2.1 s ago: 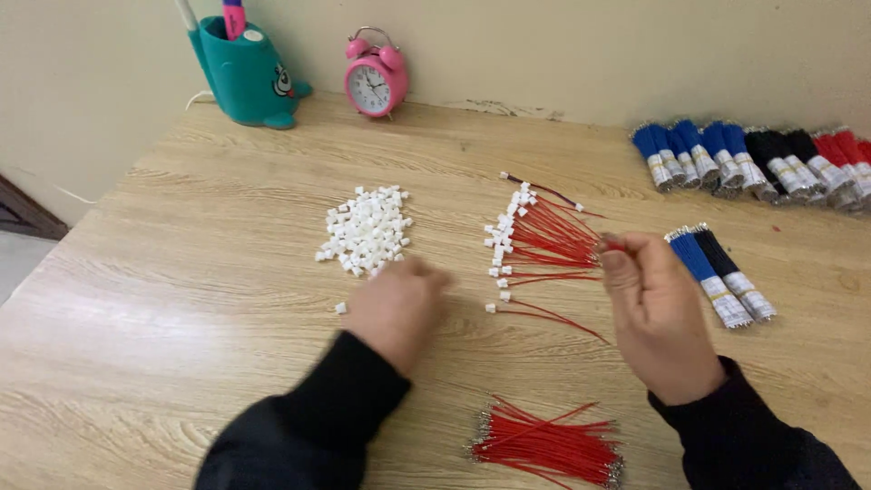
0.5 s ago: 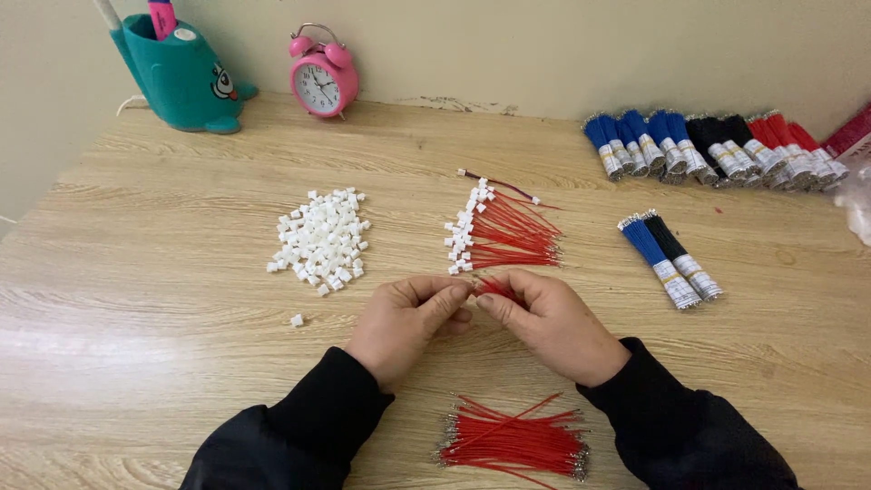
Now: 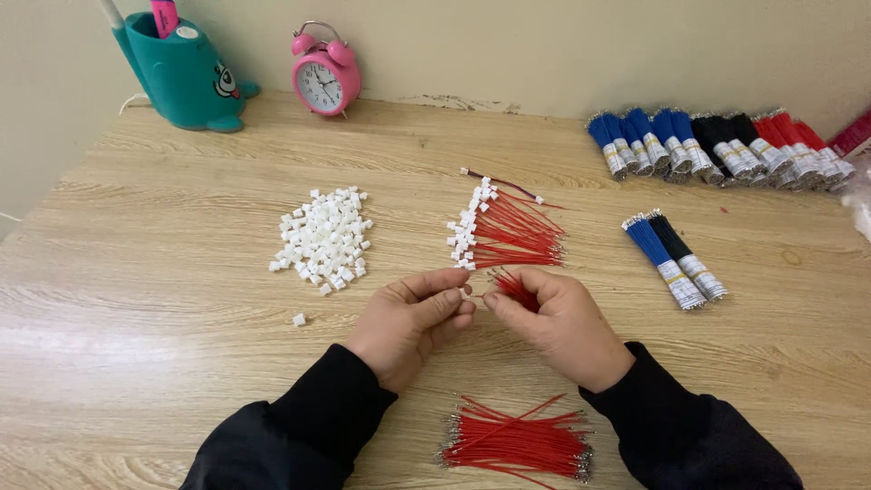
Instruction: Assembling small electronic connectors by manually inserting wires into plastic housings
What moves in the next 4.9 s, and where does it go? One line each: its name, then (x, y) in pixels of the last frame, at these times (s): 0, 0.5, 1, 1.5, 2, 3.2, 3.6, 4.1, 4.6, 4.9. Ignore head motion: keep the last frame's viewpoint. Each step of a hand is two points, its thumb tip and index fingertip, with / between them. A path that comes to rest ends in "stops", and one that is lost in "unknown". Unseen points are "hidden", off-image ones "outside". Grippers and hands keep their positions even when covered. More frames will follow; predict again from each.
small bunch of red wires: (512, 286) (514, 284) (514, 286) (515, 287) (508, 292) (503, 292) (502, 290) (496, 291) (505, 280) (531, 252)
white connector housing: (464, 293) (460, 295) (461, 288) (466, 292) (465, 295) (474, 293) (476, 292) (473, 289) (478, 282) (500, 248)
left hand: (460, 294)/(466, 277) (460, 296)/(464, 282) (455, 289)/(464, 276) (463, 299)/(472, 281) (463, 299)/(470, 282) (469, 296)/(471, 285) (470, 297)/(473, 283) (466, 293)/(469, 283) (414, 308)/(409, 255) (303, 325)/(298, 311)
right hand: (486, 299)/(482, 289) (492, 294)/(485, 290) (489, 294)/(484, 293) (487, 294)/(482, 297) (489, 297)/(499, 306) (485, 304)/(481, 305) (481, 300)/(475, 301) (482, 294)/(481, 288) (504, 284)/(493, 275) (523, 254)/(515, 245)

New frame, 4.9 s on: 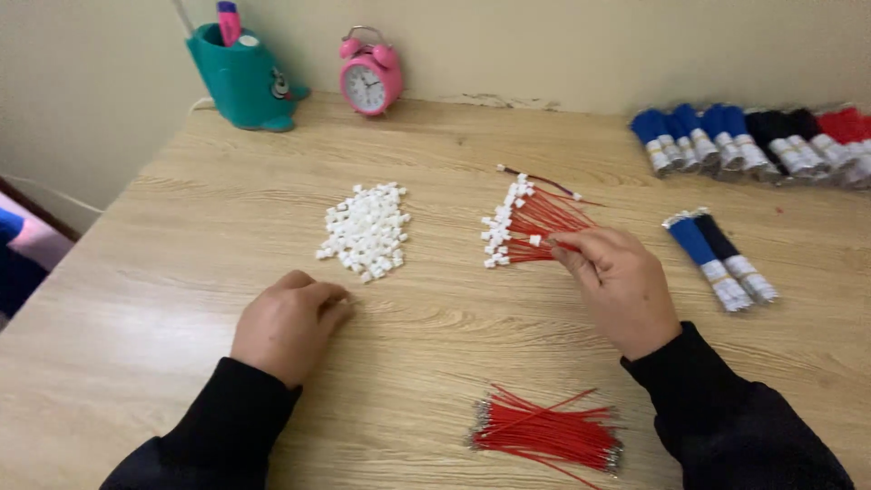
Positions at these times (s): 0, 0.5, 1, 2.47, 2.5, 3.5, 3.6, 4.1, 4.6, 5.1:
small bunch of red wires: (566, 245) (548, 267) (588, 236) (536, 279) (537, 280) (555, 273) stops
white connector housing: (535, 241) (515, 271) (505, 262) hidden hidden hidden hidden hidden hidden hidden
left hand: (346, 309)/(342, 296) (511, 291)/(510, 280) (502, 285)/(504, 275) (506, 281)/(511, 282) (507, 281)/(512, 282) (497, 274)/(512, 271) (507, 281)/(517, 275) (501, 283)/(507, 268) (504, 289)/(508, 273) (505, 290)/(509, 273)
right hand: (559, 247)/(551, 238) (536, 269)/(525, 261) (580, 236)/(564, 234) (519, 290)/(516, 289) (519, 290)/(516, 289) (534, 287)/(529, 277) (530, 285)/(525, 275) (529, 284)/(524, 278) stops

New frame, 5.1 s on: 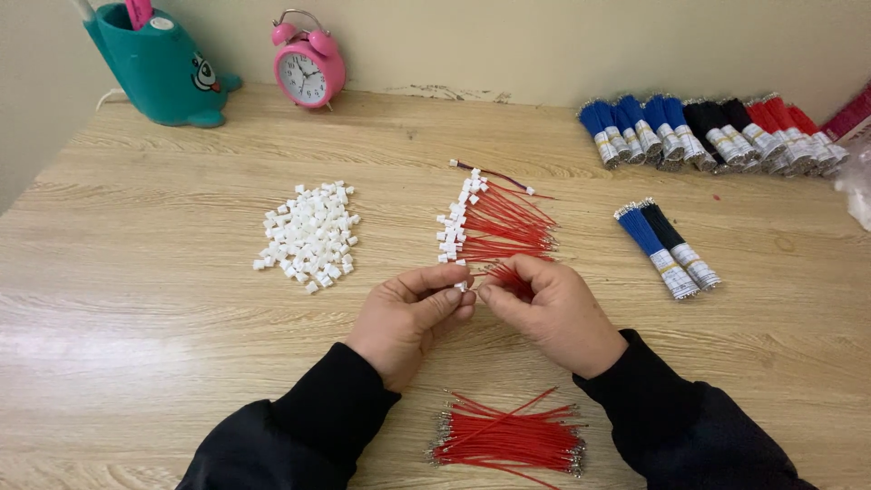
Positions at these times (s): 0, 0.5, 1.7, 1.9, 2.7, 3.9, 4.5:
small bunch of red wires: (508, 278) (495, 285) (529, 243) (531, 242) (497, 270) (509, 278) (509, 281)
left hand: (461, 294)/(464, 275) (465, 295)/(470, 276) (366, 272)/(363, 270) (447, 294)/(458, 278) (457, 285)/(465, 266) (443, 270)/(460, 263) (445, 270)/(460, 280)
right hand: (484, 293)/(479, 285) (476, 302)/(478, 296) (515, 254)/(500, 250) (520, 246)/(505, 243) (489, 281)/(483, 282) (485, 284)/(481, 288) (486, 290)/(483, 290)

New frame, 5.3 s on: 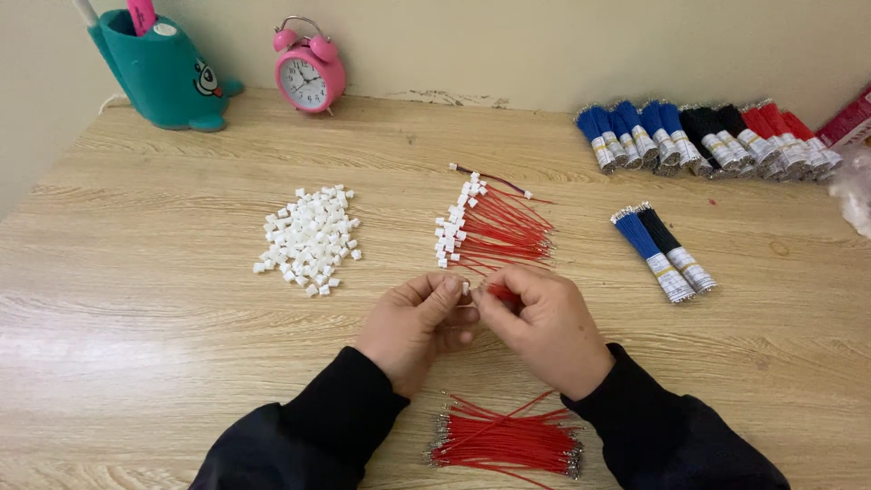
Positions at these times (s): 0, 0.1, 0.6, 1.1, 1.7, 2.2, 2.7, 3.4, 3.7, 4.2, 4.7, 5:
small bunch of red wires: (501, 293) (497, 290) (500, 272) (510, 249) (480, 285) (504, 276) (505, 285) (501, 290) (497, 290) (494, 289) (494, 275) (519, 244)
white connector housing: (465, 286) (463, 285) (470, 271) (446, 283) stops
white connector housing: hidden hidden hidden hidden hidden (452, 286) (459, 287) (468, 291) (468, 292) (470, 288) (458, 292) (458, 292)
left hand: (455, 280)/(464, 289) (455, 280)/(466, 289) (368, 262)/(372, 241) (372, 258)/(374, 251) (465, 292)/(467, 287) (457, 289)/(461, 267) (452, 290)/(461, 276) (459, 292)/(466, 278) (461, 292)/(468, 280) (463, 290)/(470, 278) (346, 281)/(351, 267) (333, 278)/(330, 275)
right hand: (483, 298)/(483, 303) (479, 298)/(477, 302) (494, 274)/(485, 276) (509, 268)/(503, 257) (479, 289)/(470, 290) (487, 285)/(483, 286) (484, 297)/(480, 294) (483, 298)/(480, 295) (482, 297)/(478, 294) (475, 296)/(473, 298) (492, 281)/(484, 280) (519, 246)/(507, 245)

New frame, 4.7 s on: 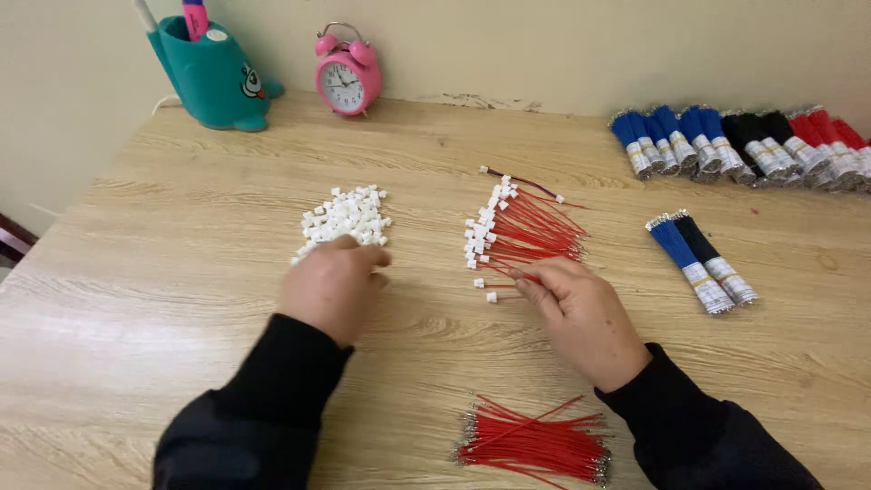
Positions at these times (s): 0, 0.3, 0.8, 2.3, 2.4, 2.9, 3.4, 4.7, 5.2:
small bunch of red wires: (525, 276) (554, 246) (523, 273) (532, 283) (531, 283) (533, 287) (528, 291) (519, 272) (551, 249)
white connector housing: hidden hidden hidden (479, 283) (481, 284) (485, 285) (490, 287) (484, 308) (484, 308)
left hand: (378, 277)/(383, 263) (365, 273)/(362, 271) (410, 272)/(404, 262) (471, 279)/(484, 274) (470, 282)/(483, 276) (474, 281)/(488, 277) (480, 285)/(488, 279) (476, 291)/(472, 268) (356, 286)/(343, 280)
right hand: (524, 281)/(515, 281) (554, 248)/(541, 246) (517, 279)/(513, 291) (512, 290)/(504, 291) (514, 294)/(507, 294) (513, 295)/(510, 298) (512, 295)/(517, 301) (530, 272)/(518, 271) (542, 258)/(533, 267)

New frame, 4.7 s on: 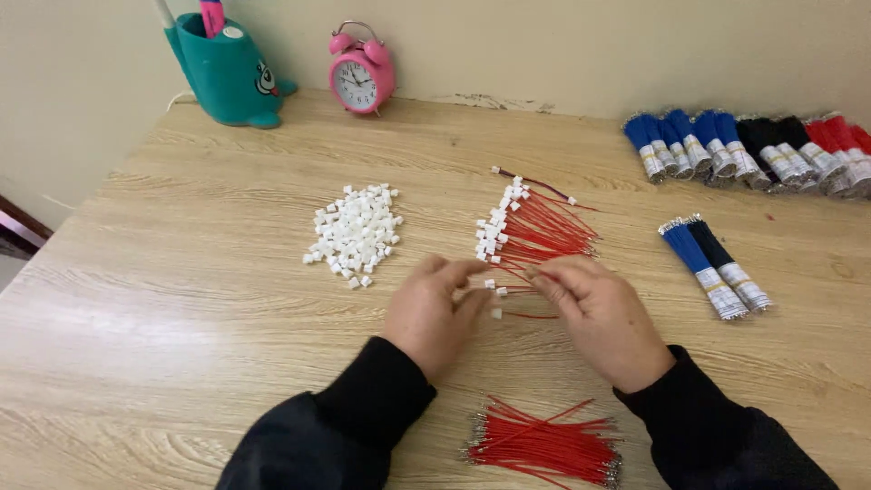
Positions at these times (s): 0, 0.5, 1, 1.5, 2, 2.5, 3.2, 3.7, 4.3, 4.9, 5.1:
small bunch of red wires: (533, 274) (567, 251) (540, 290) (542, 285) (542, 288) (534, 301) (551, 262) (532, 282) (540, 283) (535, 293) (537, 294)
left hand: (489, 291)/(485, 269) (369, 284)/(356, 277) (502, 296)/(503, 283) (488, 291)/(499, 276) (492, 291)/(501, 281) (499, 295)/(506, 285) (356, 283)/(355, 277) (481, 291)/(492, 276) (483, 282)/(496, 277) (492, 296)/(497, 278) (493, 297)/(499, 278)
right hand: (544, 273)/(532, 273) (557, 260)/(548, 269) (519, 291)/(512, 292) (522, 297)/(515, 294) (521, 299)/(519, 295) (517, 300)/(516, 303) (550, 265)/(533, 252) (524, 290)/(516, 293) (521, 296)/(511, 291) (521, 302)/(517, 294) (521, 301)/(518, 295)

